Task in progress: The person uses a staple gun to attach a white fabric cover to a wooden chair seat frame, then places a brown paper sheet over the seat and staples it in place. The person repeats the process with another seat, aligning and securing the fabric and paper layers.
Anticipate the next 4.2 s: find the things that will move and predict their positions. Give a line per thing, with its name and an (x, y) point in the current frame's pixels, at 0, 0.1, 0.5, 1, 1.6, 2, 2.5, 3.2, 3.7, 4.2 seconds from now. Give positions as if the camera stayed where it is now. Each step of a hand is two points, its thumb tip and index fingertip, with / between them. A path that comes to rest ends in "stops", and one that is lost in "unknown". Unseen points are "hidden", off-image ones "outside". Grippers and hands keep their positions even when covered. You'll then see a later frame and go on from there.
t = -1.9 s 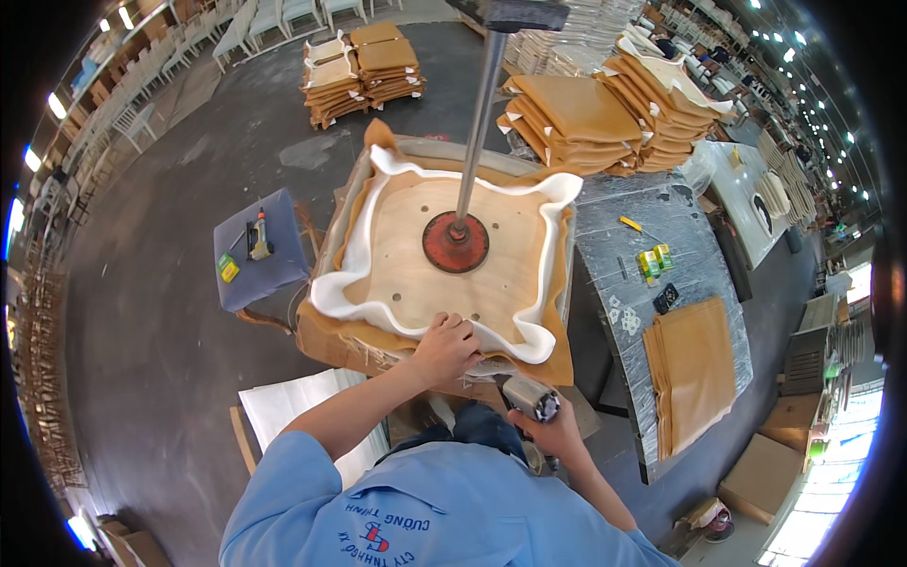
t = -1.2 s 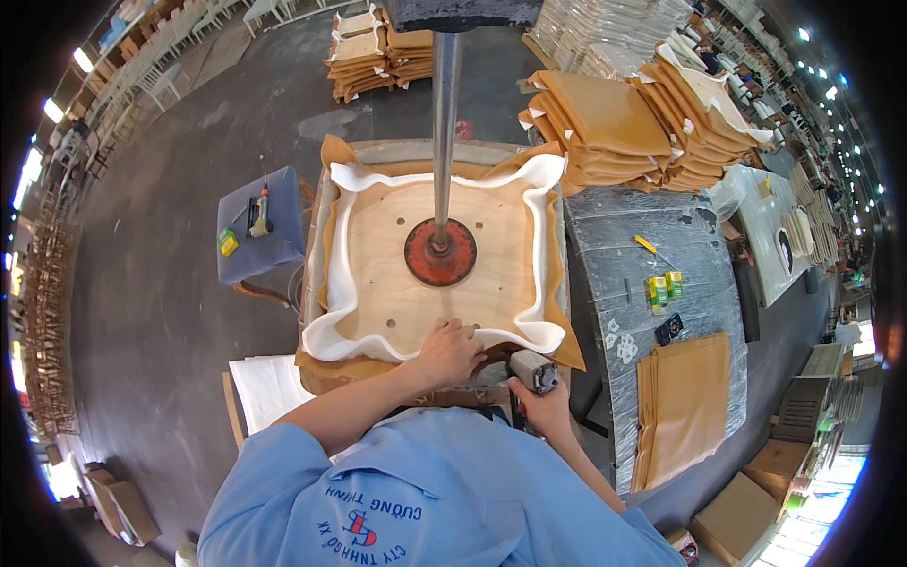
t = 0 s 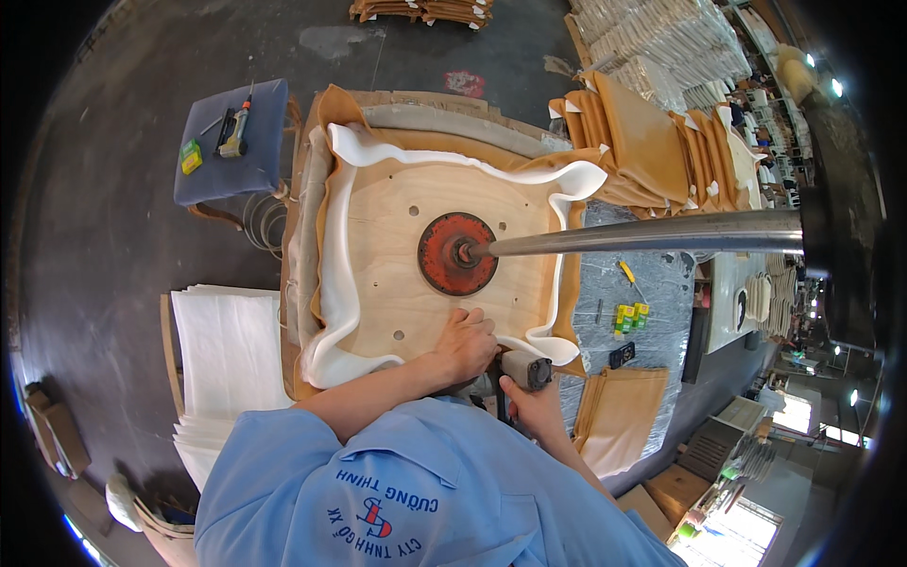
pneumatic staple gun: (523, 373) (525, 373) (521, 365) (524, 357) (477, 397) (460, 391) (451, 379) (530, 370) (527, 355) (524, 364)
left hand: (498, 352)/(487, 351) (498, 353)/(487, 353) (485, 340)/(472, 340) (411, 377)/(402, 369) (427, 360)/(414, 353) (432, 356)/(420, 355) (433, 354)/(420, 352) (490, 344)/(488, 341) (497, 343)/(491, 340) (500, 342)/(498, 342)
right hand: (502, 378)/(507, 381) (503, 378)/(508, 381) (498, 374)/(509, 365) (502, 366)/(511, 364) (450, 404)/(459, 403) (433, 394)/(439, 395) (425, 386)/(446, 372) (509, 377)/(517, 376) (506, 364)/(519, 362) (501, 373)/(513, 374)

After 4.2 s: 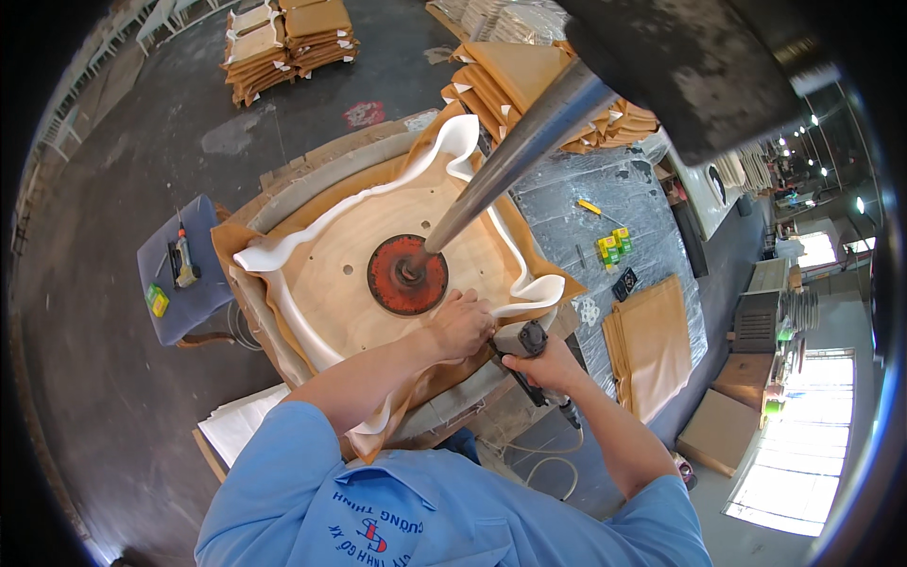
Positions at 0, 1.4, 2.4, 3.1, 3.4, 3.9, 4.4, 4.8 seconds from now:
pneumatic staple gun: (520, 342) (520, 357) (512, 366) (498, 375) (495, 371) (514, 387) (491, 378) (487, 384)
left hand: (489, 333)/(488, 334) (471, 349)/(463, 346) (468, 347)/(463, 342) (467, 360)/(459, 356) (470, 358)/(461, 354) (466, 360)/(456, 353) (458, 366)/(454, 362) (460, 365)/(455, 362)
right hand: (502, 360)/(515, 355) (500, 373)/(511, 370) (490, 383)/(503, 377) (477, 391)/(490, 383) (474, 391)/(488, 380) (492, 405)/(501, 393) (469, 397)/(482, 389) (466, 401)/(478, 388)

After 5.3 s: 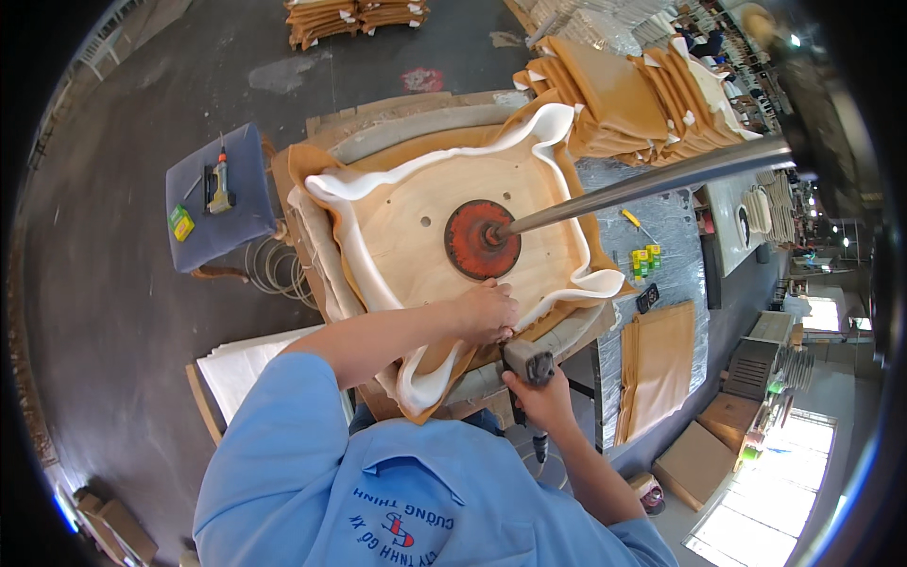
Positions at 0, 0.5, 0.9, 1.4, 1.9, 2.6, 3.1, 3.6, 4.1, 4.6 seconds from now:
pneumatic staple gun: (527, 364) (552, 358) (566, 388) (546, 372) (561, 369) (555, 351) (552, 341) (550, 325) (553, 351) (520, 367)
left hand: (506, 336)/(500, 331) (444, 347)/(442, 335) (454, 364)/(450, 348) (508, 352)/(499, 340) (520, 345)/(509, 344) (514, 347)/(506, 347) (517, 344)/(509, 344) (458, 376)/(449, 366) (481, 363)/(471, 363) (478, 364)/(474, 366)
right hand: (504, 378)/(519, 357) (531, 362)/(558, 332) (540, 396)/(556, 369) (526, 381)/(539, 356) (540, 382)/(548, 354) (535, 366)/(540, 365) (530, 354)/(535, 349) (533, 341)/(543, 327) (530, 364)/(537, 360) (498, 379)/(503, 379)

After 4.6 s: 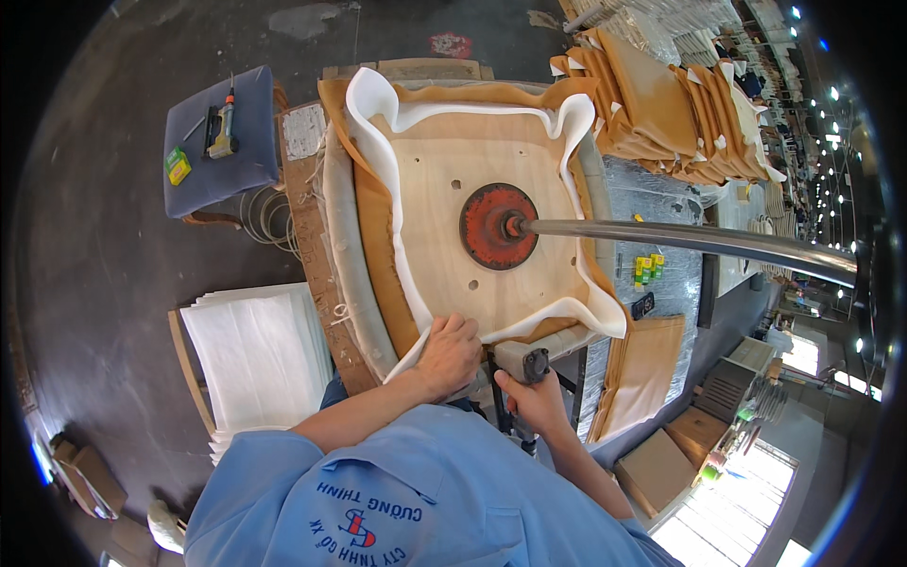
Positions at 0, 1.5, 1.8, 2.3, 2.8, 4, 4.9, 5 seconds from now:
pneumatic staple gun: (520, 364) (560, 329) (557, 330) (550, 330) (544, 338) (526, 345) (587, 329) (603, 338)
wooden chair seat with white foam and brown cover: (485, 234) (483, 225) (484, 224) (484, 225) (486, 222) (487, 224) (496, 265) (496, 261)
left hand: (477, 353)/(473, 354) (525, 331)/(520, 322) (525, 329)/(520, 320) (512, 335)/(507, 320) (505, 334)/(504, 320) (487, 327)/(501, 298) (391, 312)/(402, 299) (380, 297)/(389, 286)
right hand: (497, 373)/(501, 373) (543, 341)/(553, 332) (537, 343)/(546, 334) (531, 344)/(539, 340) (523, 352)/(532, 350) (505, 358)/(516, 360) (579, 339)/(602, 308) (588, 341)/(616, 316)

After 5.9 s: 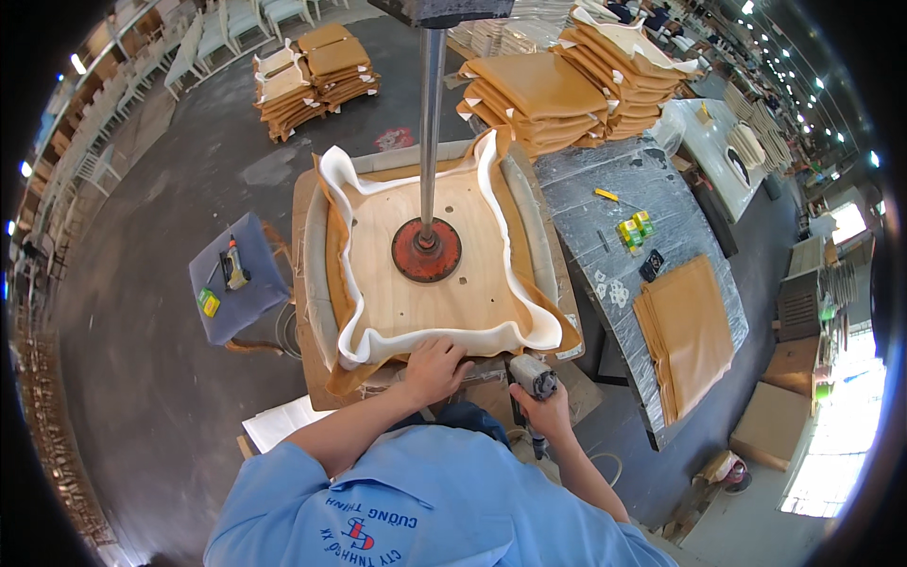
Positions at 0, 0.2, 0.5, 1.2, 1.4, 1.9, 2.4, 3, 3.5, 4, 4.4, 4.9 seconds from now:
pneumatic staple gun: (531, 377) (535, 367) (549, 352) (543, 321) (544, 319) (537, 310) (547, 301) (497, 339) (499, 334) (545, 309) (540, 307) (540, 297)
left hand: (468, 364)/(462, 356) (486, 355)/(477, 349) (505, 341)/(494, 340) (509, 327)/(501, 332) (510, 328)/(503, 333) (485, 358)/(473, 353) (464, 355)/(452, 358) (463, 345)/(457, 349) (469, 341)/(460, 329) (510, 318)/(503, 311) (511, 314)/(507, 312) (505, 314)/(500, 311)
right hand: (510, 391)/(523, 369) (515, 376)/(531, 352) (529, 364)/(541, 345) (525, 337)/(532, 337) (525, 334)/(531, 335) (521, 323)/(530, 323) (526, 316)/(539, 318) (480, 355)/(485, 358) (481, 349)/(491, 350) (527, 323)/(534, 326) (523, 321)/(535, 323) (524, 317)/(535, 317)

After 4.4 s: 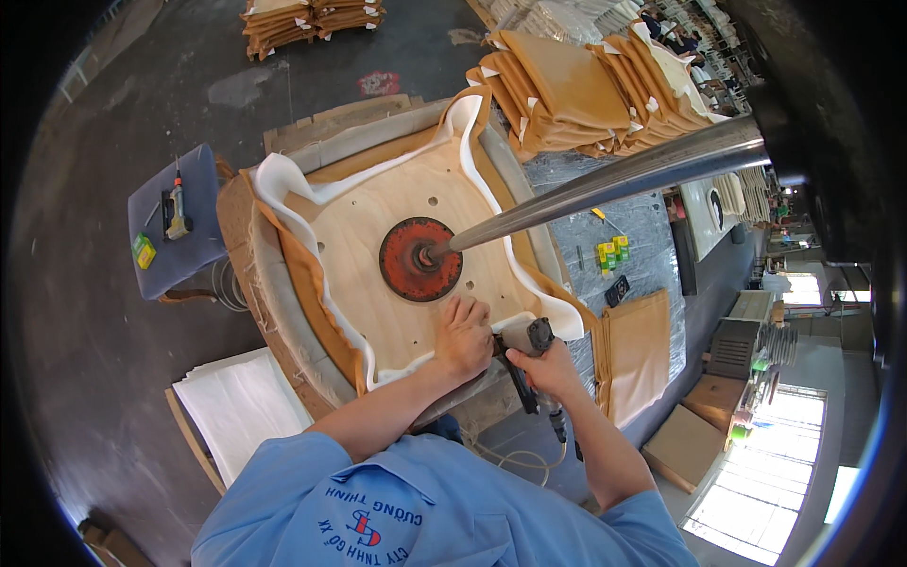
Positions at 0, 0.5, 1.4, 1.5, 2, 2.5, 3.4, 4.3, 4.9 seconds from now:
pneumatic staple gun: (526, 340) (529, 332) (516, 346) (515, 349) (511, 343) (504, 347) (497, 357) (484, 371) (507, 415)
left hand: (492, 338)/(488, 334) (486, 338)/(481, 333) (477, 348)/(478, 331) (475, 348)/(477, 329) (473, 343)/(475, 326) (468, 341)/(474, 324) (464, 339)/(465, 330) (459, 345)/(458, 342) (462, 415)/(465, 391)
right hand: (507, 353)/(516, 354) (510, 350)/(517, 349) (498, 362)/(508, 363) (496, 366)/(507, 367) (492, 363)/(502, 360) (486, 367)/(497, 366) (478, 374)/(490, 382) (464, 383)/(476, 391) (482, 424)/(489, 417)

